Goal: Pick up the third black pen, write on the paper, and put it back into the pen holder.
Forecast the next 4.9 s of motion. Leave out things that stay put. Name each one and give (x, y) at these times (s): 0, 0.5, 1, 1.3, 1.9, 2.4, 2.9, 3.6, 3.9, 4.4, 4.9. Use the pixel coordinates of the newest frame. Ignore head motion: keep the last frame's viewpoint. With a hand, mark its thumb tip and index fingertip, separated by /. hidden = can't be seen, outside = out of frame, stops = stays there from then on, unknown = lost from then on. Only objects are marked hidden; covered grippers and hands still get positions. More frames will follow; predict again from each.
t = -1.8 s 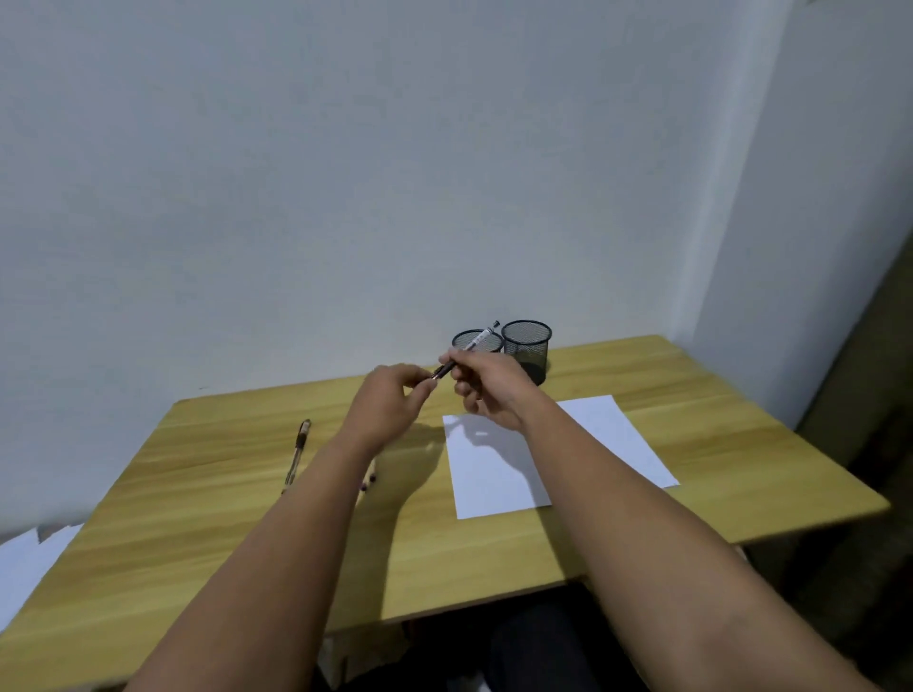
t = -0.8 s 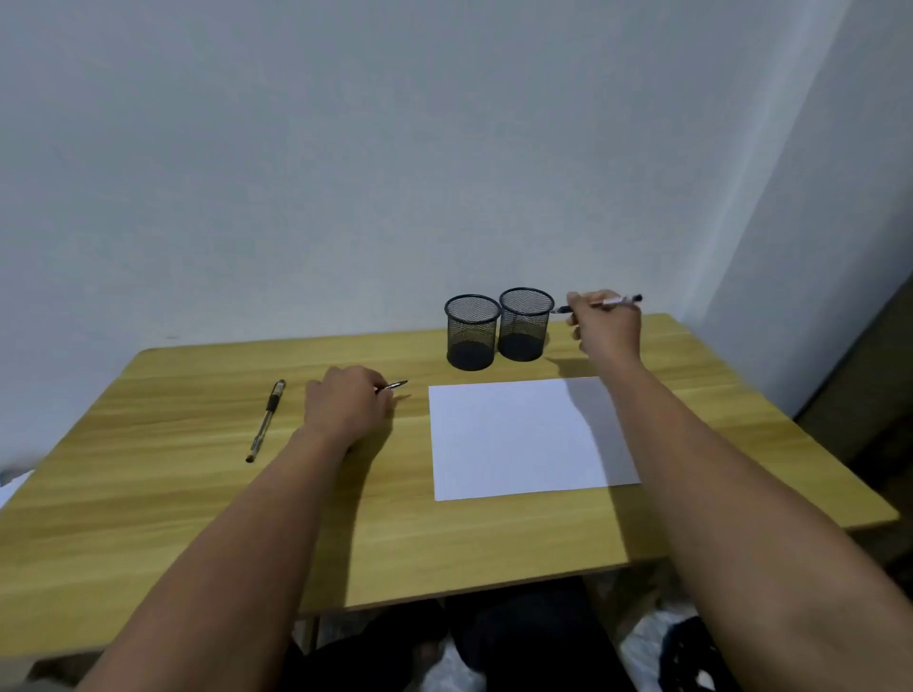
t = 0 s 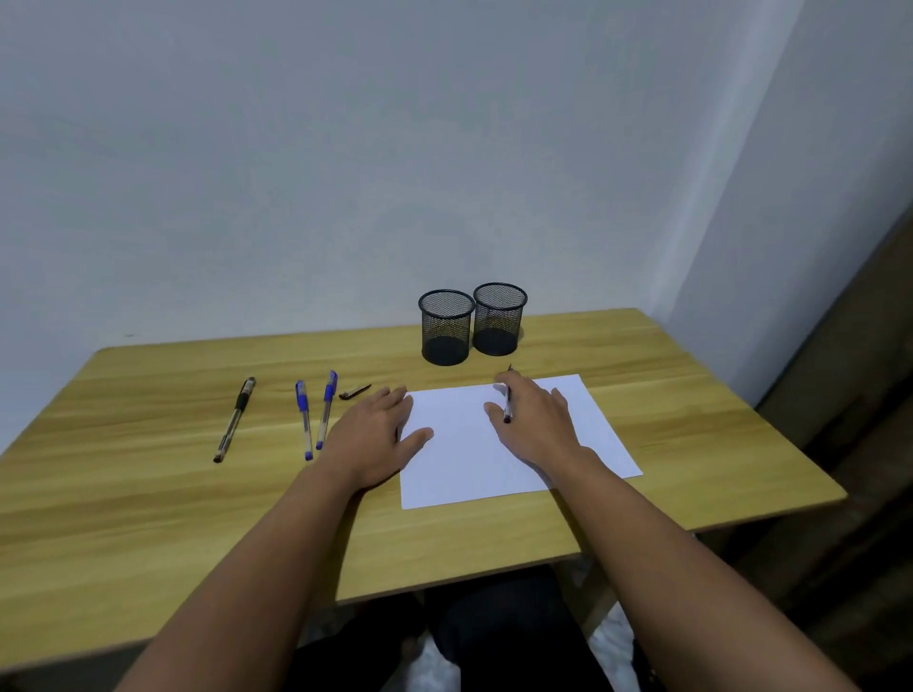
black pen: (509, 395) (511, 353) (501, 366) (496, 368) (490, 370) (491, 369) (494, 367) (496, 365) (498, 365) (499, 364) (528, 359)
left hand: (430, 430)/(410, 394) (421, 432)/(406, 398) (419, 433)/(398, 413) (419, 433)/(401, 405) (418, 433)/(400, 402) (418, 433)/(396, 414) stops
right hand: (494, 400)/(497, 383) (489, 351)/(478, 353) (465, 354)/(477, 382) (462, 366)/(478, 390) (455, 372)/(469, 393) (457, 368)/(469, 390) (465, 369)/(475, 390) (474, 370)/(483, 388) (475, 369)/(483, 388) (478, 369)/(491, 386) (497, 354)/(499, 370)

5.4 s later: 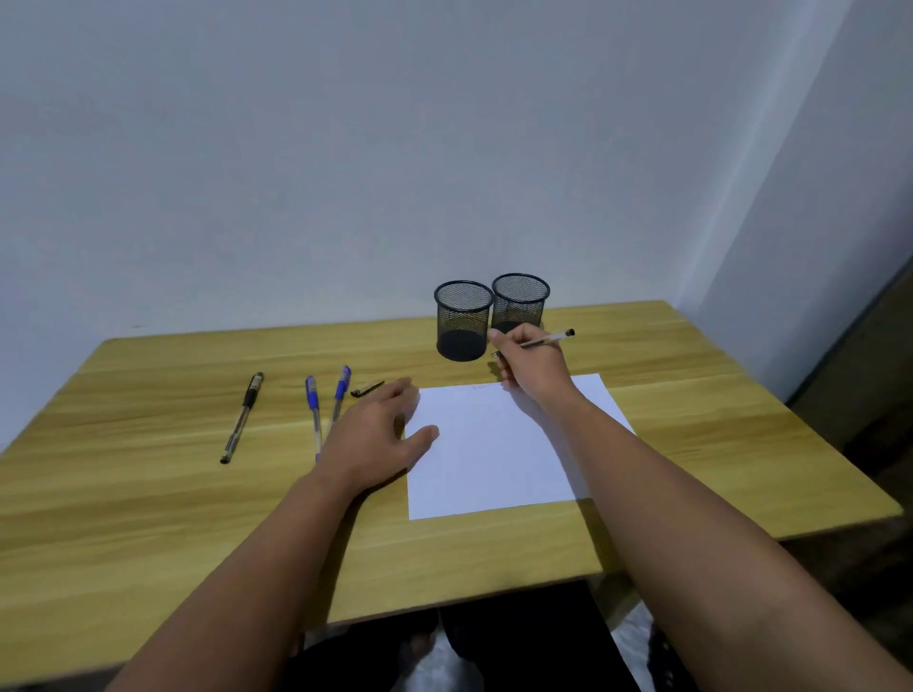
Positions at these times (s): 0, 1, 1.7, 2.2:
black pen: (536, 342) (483, 347) (470, 370) (495, 377)
black pen cap: (367, 390) (406, 356) (422, 362) (458, 363)
left hand: (433, 428)/(414, 401) (389, 354)/(404, 354) (402, 352)/(413, 344) (439, 347)/(449, 341)
right hand: (493, 337)/(505, 350) (480, 343)/(474, 347) (470, 375)/(463, 371) (488, 387)/(488, 386)

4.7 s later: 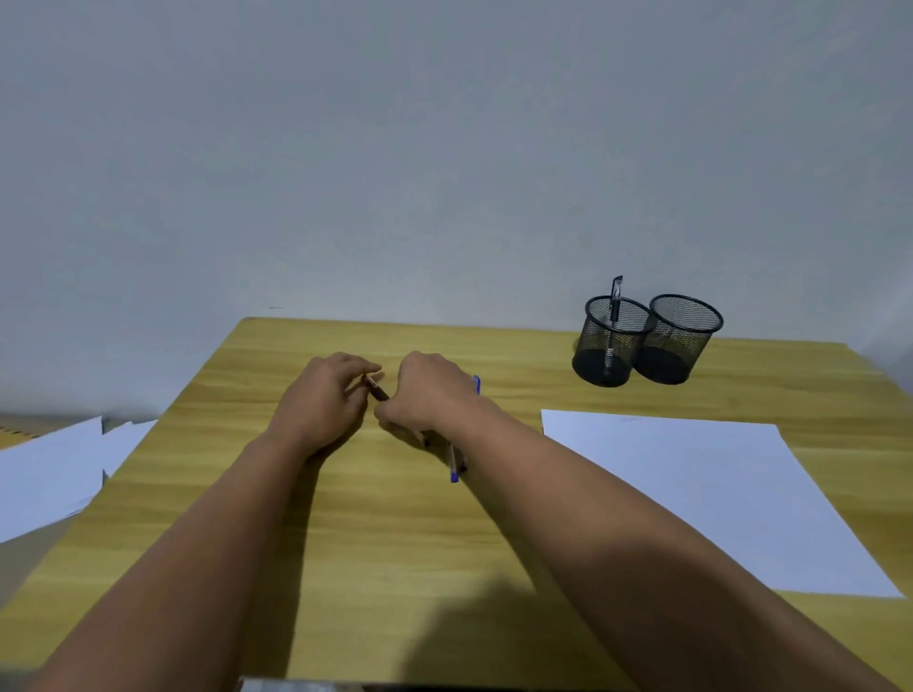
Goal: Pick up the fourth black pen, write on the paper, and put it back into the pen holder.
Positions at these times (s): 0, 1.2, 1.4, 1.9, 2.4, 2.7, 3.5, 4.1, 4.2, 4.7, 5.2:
black pen: (392, 405) (762, 353) (744, 402) (771, 407) (727, 408) (721, 407) (718, 405) (718, 405) (717, 406) (727, 407) (730, 405)
black pen cap: (369, 384) (401, 402) (407, 406) stops
left hand: (362, 390)/(378, 372) (398, 411)/(394, 417) (402, 411)/(396, 419) (581, 421)/(569, 384) (601, 462)/(568, 410) stops
right hand: (384, 406)/(409, 399) (666, 331)/(684, 349) (677, 379)/(684, 394) (704, 373)/(693, 403) (658, 392)/(672, 425) (657, 393)/(672, 424) (658, 396)/(672, 427) (666, 401)/(683, 429) (666, 401)/(685, 430) (674, 397)/(698, 426) (678, 403)/(709, 425)

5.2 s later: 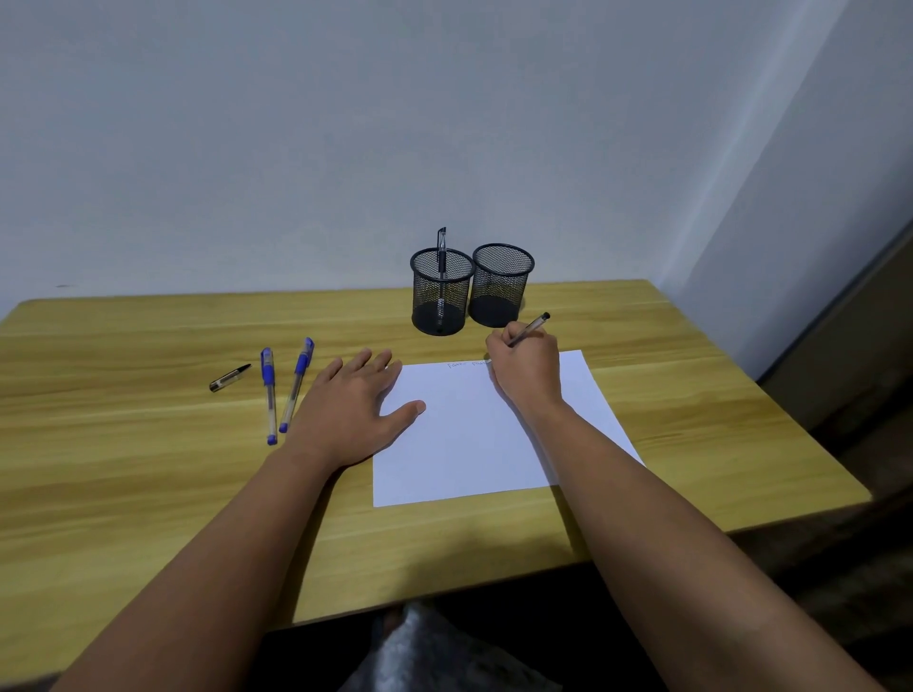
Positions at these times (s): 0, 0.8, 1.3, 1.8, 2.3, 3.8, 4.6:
black pen: (519, 335) (543, 307) (470, 314) (428, 330) (412, 328) (464, 348) (489, 202)
black pen cap: (230, 377) (230, 377) (229, 373) (234, 353) (315, 326) (402, 336) (467, 156)
left hand: (418, 402)/(398, 359) (420, 400)/(395, 352) (237, 379)/(228, 372) (225, 342)/(232, 351) (302, 307)/(317, 319) (386, 334)/(387, 337) (435, 281)/(402, 239)
right hand: (497, 342)/(516, 357) (504, 295)/(505, 321) (446, 300)/(443, 313) (417, 317)/(418, 325) (409, 317)/(411, 321) (457, 340)/(457, 341) (471, 219)/(478, 219)

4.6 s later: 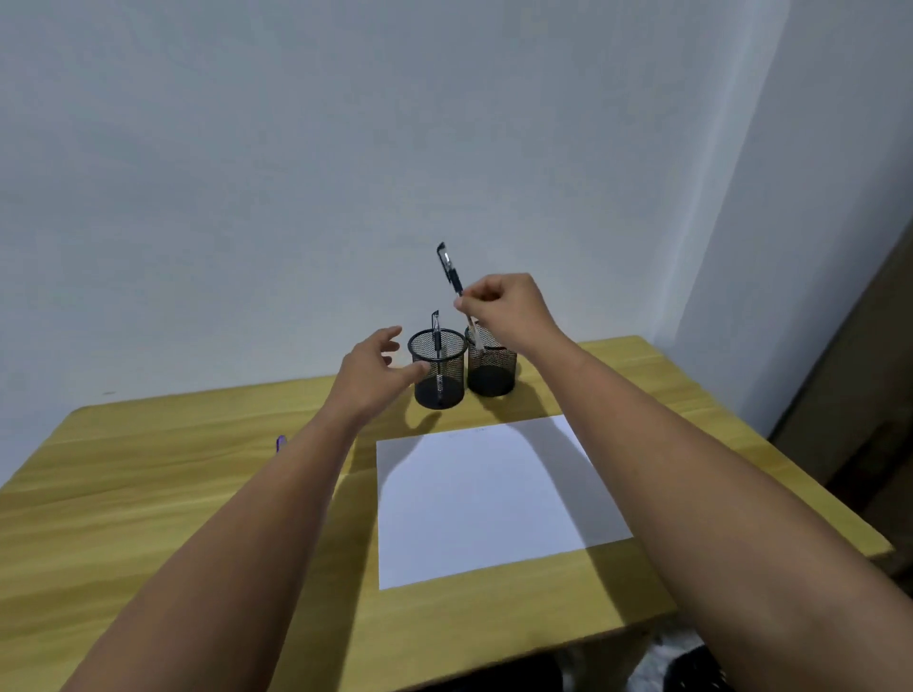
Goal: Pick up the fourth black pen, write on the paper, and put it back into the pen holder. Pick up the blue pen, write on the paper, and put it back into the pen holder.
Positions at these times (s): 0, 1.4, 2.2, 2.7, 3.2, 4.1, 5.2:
black pen: (462, 297) (421, 363) stops
blue pen: (309, 471) (309, 471) (344, 426) (424, 377) (482, 345) (551, 389) (532, 412)
blue pen: (281, 444) (274, 486) (262, 485) stops
blue pen cap: (318, 433) (318, 433) (304, 422) (384, 416) (360, 444) (230, 480) (230, 480)
left hand: (428, 363)/(398, 327) (288, 442)/(288, 440) (299, 432)/(305, 409) (387, 420)/(381, 447) (357, 442)/(354, 473) (392, 473)/(377, 428) (403, 486)/(389, 444)
right hand: (455, 306)/(461, 306) (315, 447)/(339, 448) (327, 428)/(332, 433) (414, 370)/(400, 391) (470, 343)/(455, 348) (520, 374)/(520, 396) (494, 408)/(509, 431)

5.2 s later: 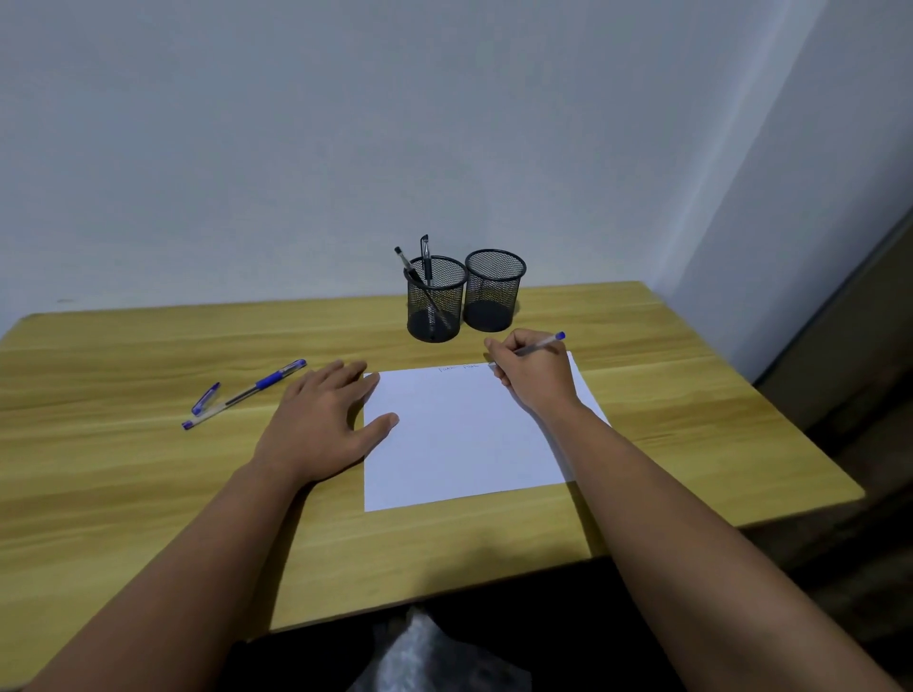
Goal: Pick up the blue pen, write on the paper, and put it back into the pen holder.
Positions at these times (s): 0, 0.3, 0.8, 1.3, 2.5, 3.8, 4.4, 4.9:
blue pen: (528, 350) (529, 349) (530, 348) (535, 346) (550, 335) (373, 348) (400, 333) (425, 341)
blue pen cap: (205, 398) (205, 398) (205, 398) (205, 398) (205, 398) (284, 351) (320, 343) (371, 321)
left hand: (390, 415)/(376, 373) (390, 415)/(376, 374) (391, 416)/(375, 374) (390, 417)/(375, 374) (392, 420)/(376, 379) (272, 348)/(287, 351) (305, 339)/(321, 345) (356, 313)/(355, 316)
right hand: (489, 344)/(503, 367) (491, 341)/(504, 367) (500, 343)/(511, 371) (506, 345)/(519, 370) (513, 318)/(534, 344) (374, 351)/(375, 346) (403, 337)/(404, 334) (425, 349)/(422, 342)

